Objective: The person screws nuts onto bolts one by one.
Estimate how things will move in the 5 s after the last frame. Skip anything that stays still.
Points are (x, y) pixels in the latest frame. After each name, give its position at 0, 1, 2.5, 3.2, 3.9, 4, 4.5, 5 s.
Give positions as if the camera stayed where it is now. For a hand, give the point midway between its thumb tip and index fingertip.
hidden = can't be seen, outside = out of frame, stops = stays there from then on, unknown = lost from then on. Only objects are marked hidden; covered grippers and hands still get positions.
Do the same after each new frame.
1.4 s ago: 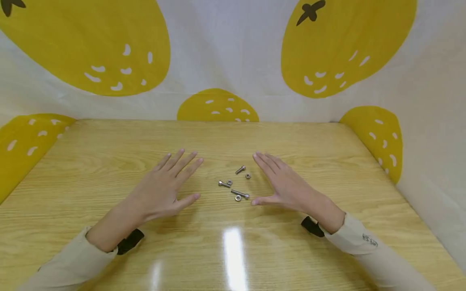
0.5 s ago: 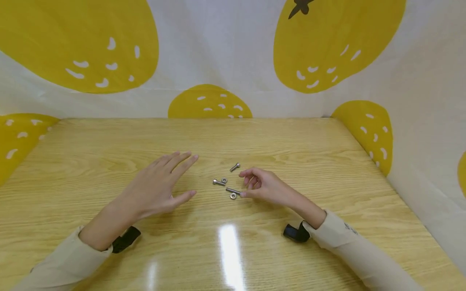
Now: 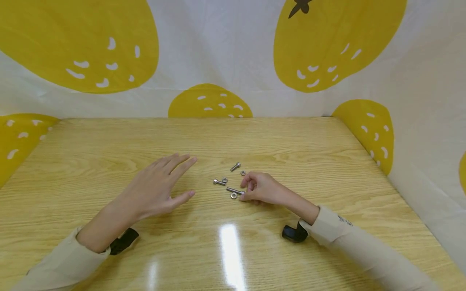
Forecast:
long silver bolt: (235, 191) (239, 189) (251, 167) (252, 169) (248, 168) (246, 167) (231, 169) (229, 168)
silver hex nut: (234, 196) (234, 196) (234, 196) (233, 189) (215, 166) (210, 165) (210, 168) (215, 167)
left hand: (193, 177) (193, 176) (234, 196) (234, 194) (217, 170) stops
right hand: (240, 194) (244, 193) (258, 171) (259, 172) (255, 171) (253, 170) (239, 174) (237, 173)

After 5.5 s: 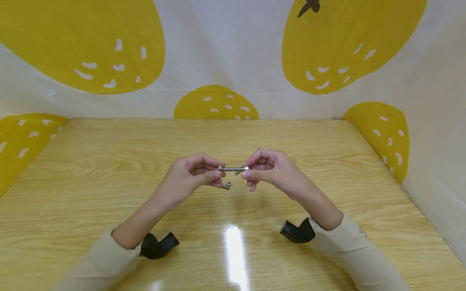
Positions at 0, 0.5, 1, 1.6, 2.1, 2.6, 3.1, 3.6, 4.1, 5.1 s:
left hand: (220, 171) (221, 171) (221, 172) (222, 168) (220, 167) (219, 161) (220, 162) (220, 163) (222, 167) (219, 167)

